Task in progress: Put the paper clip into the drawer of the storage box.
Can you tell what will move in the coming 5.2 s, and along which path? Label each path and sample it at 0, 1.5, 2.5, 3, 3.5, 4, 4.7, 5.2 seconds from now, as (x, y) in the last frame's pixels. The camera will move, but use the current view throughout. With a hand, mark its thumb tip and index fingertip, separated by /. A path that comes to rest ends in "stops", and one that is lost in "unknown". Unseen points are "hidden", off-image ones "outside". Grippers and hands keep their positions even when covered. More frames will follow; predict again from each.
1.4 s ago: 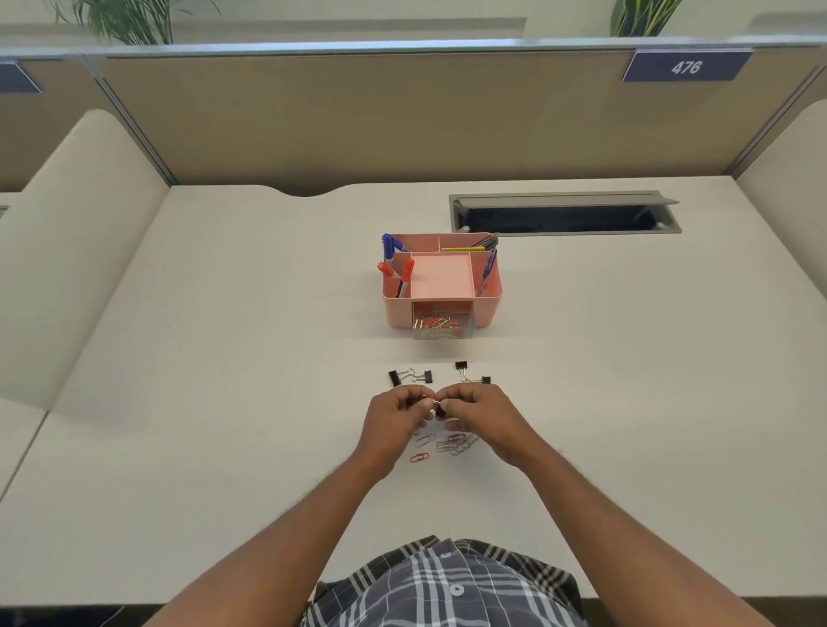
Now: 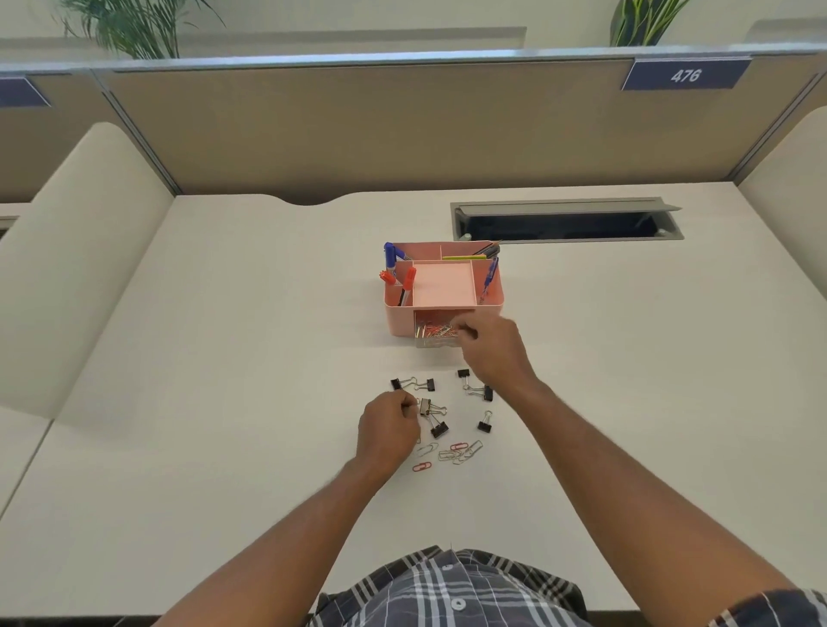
red paper clip: (421, 467) (421, 467) (421, 467) (422, 462) (426, 441) hidden hidden hidden
bunch of red and silver paper clips: (459, 451) (446, 441) (447, 332) hidden hidden hidden hidden hidden
silver paper clip: (424, 450) (424, 450) (424, 450) (431, 451) (443, 452) (472, 359) hidden hidden
left hand: (408, 407)/(418, 408) (401, 428)/(405, 433) (421, 342)/(431, 337) (424, 460)/(418, 444) (417, 441)/(417, 442) (413, 383)/(418, 384) (417, 375)/(421, 373) (418, 422)/(415, 426)
right hand: (468, 328)/(453, 326) (459, 435)/(454, 439) (461, 332)/(450, 334) (443, 448)/(434, 441) (453, 446)/(456, 449) (478, 360)/(469, 359) (478, 342)/(462, 341) (479, 428)/(479, 413)

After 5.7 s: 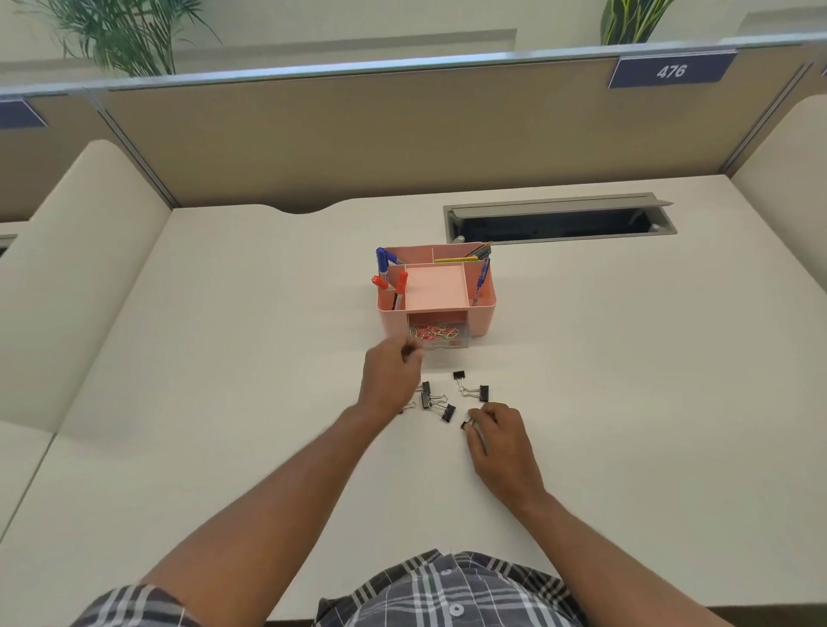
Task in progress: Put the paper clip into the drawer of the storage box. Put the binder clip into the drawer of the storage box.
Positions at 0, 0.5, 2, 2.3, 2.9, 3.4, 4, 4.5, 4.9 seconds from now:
clear lower drawer: hidden hidden (435, 328) (428, 327) (437, 348) stops
black binder clip: (459, 375) (459, 375) (459, 375) (459, 375) (459, 375) (440, 397) (438, 397) (431, 398) (426, 398)
left hand: (418, 353)/(423, 355) (411, 343)/(419, 334) (386, 357)/(384, 345) (376, 376)/(385, 364) (391, 391)/(387, 379) (389, 395)/(392, 398) (396, 393)/(398, 390) stops
right hand: (473, 427)/(473, 415) (469, 428)/(470, 413) (448, 351)/(445, 331) (449, 345)/(439, 324) (482, 368)/(478, 354) (454, 400)/(452, 397) (452, 396)/(450, 397) (456, 401)/(449, 402) (435, 398)/(438, 399)

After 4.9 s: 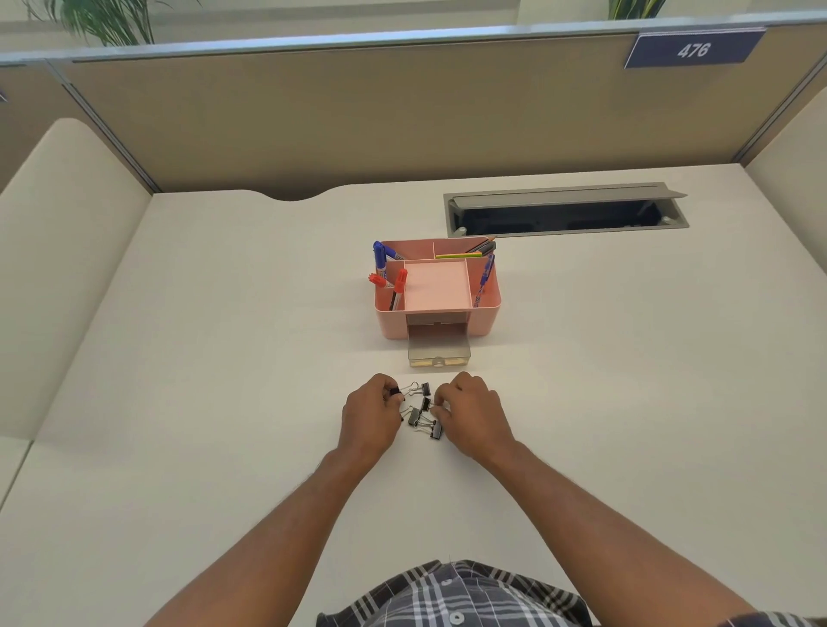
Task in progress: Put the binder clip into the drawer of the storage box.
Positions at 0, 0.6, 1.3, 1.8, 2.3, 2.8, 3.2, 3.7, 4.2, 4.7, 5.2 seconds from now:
black binder clip: (394, 390) (393, 390) (417, 340) (422, 348) stops
black binder clip: (426, 403) (434, 399) (446, 332) (441, 342) (441, 342) (441, 342) (441, 342) (441, 342) (441, 342) (441, 342) hidden
black binder clip: (425, 389) (425, 389) (425, 389) (425, 389) (423, 390) (433, 342) (437, 352) (437, 352) (437, 352) (437, 352) hidden
black binder clip: hidden hidden (474, 426) (474, 426) (468, 407) (454, 342) (453, 348) (453, 348) (453, 348) (453, 348) hidden
black binder clip: (399, 416) (399, 416) (399, 416) (399, 416) (399, 416) (399, 416) (397, 406) (395, 394) (426, 347) (428, 351) hidden
black binder clip: (437, 430) (437, 430) (437, 430) (437, 430) (437, 430) (437, 430) (436, 436) (460, 400) (453, 347) (449, 351) hidden
black binder clip: (415, 418) (415, 418) (415, 418) (415, 418) (415, 418) (415, 418) (415, 418) (415, 418) (415, 418) (420, 426) (426, 348)
black binder clip: (467, 442) (467, 442) (467, 442) (467, 442) (467, 442) (467, 442) (467, 442) (467, 442) (467, 442) (462, 442) (447, 340)
left hand: (397, 397)/(399, 395) (397, 396)/(398, 393) (417, 340)/(420, 338) (415, 379)/(415, 371) (417, 390)/(421, 393) (417, 347)/(435, 338) (396, 409)/(396, 387) (393, 407)/(394, 396) (423, 342)/(423, 331) (416, 429)/(419, 414) (423, 353)/(419, 339)
right hand: (436, 403)/(439, 404) (445, 397)/(447, 388) (453, 334)/(448, 336) (472, 394)/(476, 397) (471, 409)/(471, 414) (459, 340)/(451, 344) (434, 418)/(437, 401) (458, 403)/(455, 394) (463, 343)/(455, 332) (459, 450)/(450, 433) (452, 343)/(442, 334)

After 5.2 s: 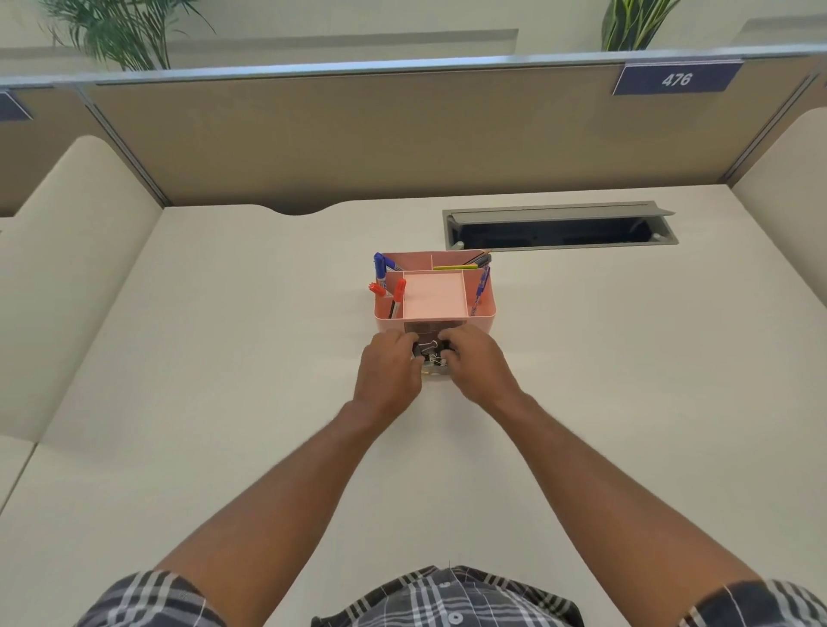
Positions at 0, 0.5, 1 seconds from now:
clear lower drawer: (434, 362) (434, 362) (434, 336)
left hand: (420, 359)/(417, 346) (410, 372)/(372, 328) (415, 337)/(388, 308)
right hand: (448, 350)/(438, 341) (463, 376)/(501, 328) (458, 342)/(479, 319)

